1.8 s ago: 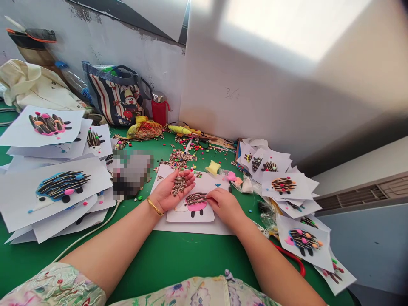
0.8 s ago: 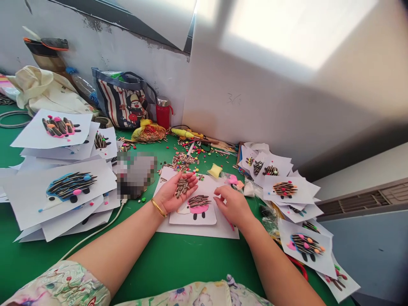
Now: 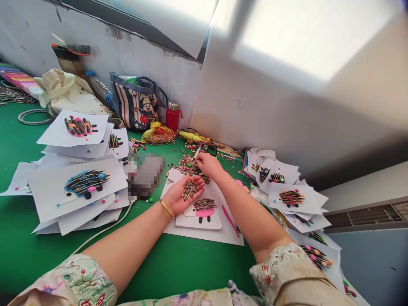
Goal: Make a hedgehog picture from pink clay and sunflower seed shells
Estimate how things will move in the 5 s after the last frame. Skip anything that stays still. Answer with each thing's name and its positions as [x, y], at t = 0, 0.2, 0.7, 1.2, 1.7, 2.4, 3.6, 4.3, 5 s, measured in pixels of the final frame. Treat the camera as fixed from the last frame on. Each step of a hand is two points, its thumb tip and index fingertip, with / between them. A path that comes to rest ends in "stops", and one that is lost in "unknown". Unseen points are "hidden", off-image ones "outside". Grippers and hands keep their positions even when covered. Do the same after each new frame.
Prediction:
right hand: [197, 161]/[197, 162] [212, 165]/[211, 167] [229, 186]/[229, 188] [215, 210]/[211, 208] [203, 214]/[199, 215] [202, 212]/[199, 213] [209, 201]/[204, 203] [195, 169]/[193, 170] [203, 168]/[197, 168]

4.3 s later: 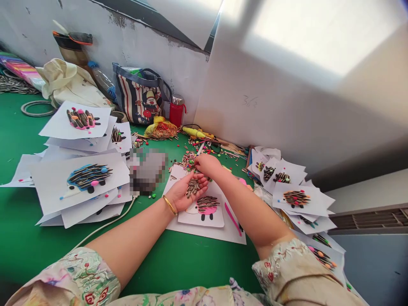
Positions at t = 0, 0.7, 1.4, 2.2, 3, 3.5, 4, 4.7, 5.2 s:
right hand: [198, 166]/[196, 167] [207, 165]/[201, 164] [212, 209]/[208, 209] [208, 209]/[204, 209] [214, 191]/[210, 192] [196, 167]/[197, 169] [222, 186]/[221, 189] [218, 209]/[214, 210] [216, 209]/[213, 209]

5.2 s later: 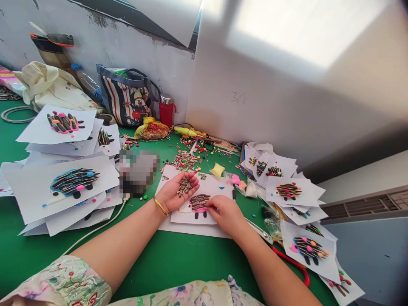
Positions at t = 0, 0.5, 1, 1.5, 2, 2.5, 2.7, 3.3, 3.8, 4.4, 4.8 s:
right hand: [209, 208]/[206, 207] [207, 208]/[203, 207] [206, 206]/[203, 207] [206, 206]/[202, 208] [204, 181]/[201, 183] [185, 170]/[186, 171] [192, 165]/[192, 166] [192, 164]/[191, 165] [219, 195]/[214, 192] [218, 204]/[211, 202] [216, 206]/[211, 207]

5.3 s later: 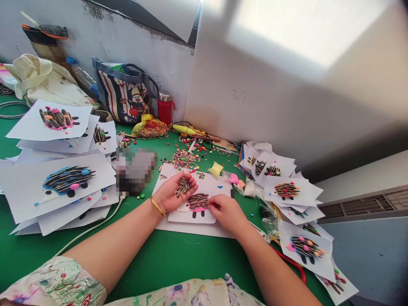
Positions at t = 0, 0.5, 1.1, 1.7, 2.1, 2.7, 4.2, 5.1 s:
handful of sunflower seed shells: [183, 185] [183, 186] [182, 187] [173, 181] [175, 181] [175, 182] [175, 181] [171, 183]
left hand: [184, 172]/[189, 176] [185, 172]/[189, 176] [185, 173]/[186, 176] [172, 169]/[172, 171] [174, 169]/[173, 170] [175, 169]/[175, 171] [175, 169]/[176, 172] [170, 170]/[167, 175]
right hand: [211, 205]/[207, 207] [209, 205]/[205, 205] [208, 186]/[204, 187] [191, 168]/[190, 169] [189, 171]/[189, 172] [212, 208]/[208, 207] [199, 209]/[195, 210] [179, 172]/[181, 171]

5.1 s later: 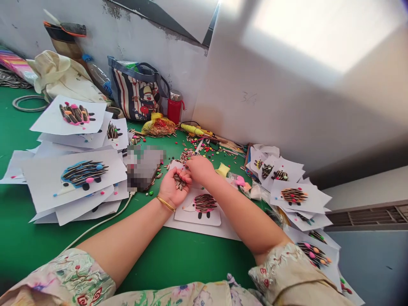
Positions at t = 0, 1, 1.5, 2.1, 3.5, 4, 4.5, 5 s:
right hand: [187, 170]/[188, 170] [226, 189]/[221, 188] [214, 211]/[209, 208] [211, 210]/[207, 209] [191, 162]/[190, 162] [209, 171]/[207, 170] [223, 207]/[221, 208] [226, 210]/[224, 212]

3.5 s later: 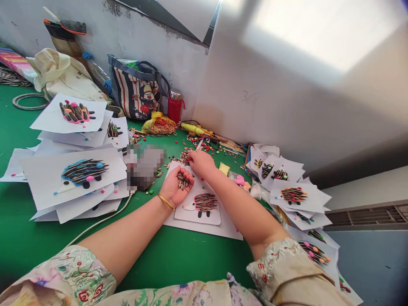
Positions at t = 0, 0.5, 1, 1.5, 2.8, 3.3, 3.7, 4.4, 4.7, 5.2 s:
handful of sunflower seed shells: [183, 180] [183, 180] [183, 180] [183, 180] [183, 181] [183, 180] [186, 157] hidden hidden hidden
left hand: [183, 167]/[181, 172] [183, 167]/[181, 172] [184, 167]/[181, 172] [184, 167]/[182, 171] [183, 167]/[182, 171] [182, 166]/[181, 171] [187, 148]/[188, 153] [199, 138]/[196, 149] [208, 136]/[222, 146] [195, 141]/[197, 141]
right hand: [191, 161]/[190, 161] [209, 170]/[207, 169] [223, 206]/[221, 207] [226, 209]/[224, 211] [216, 207]/[213, 207] [217, 207]/[214, 205] [226, 200]/[221, 198] [227, 199]/[223, 192] [222, 196]/[224, 171] [244, 176]/[242, 167]

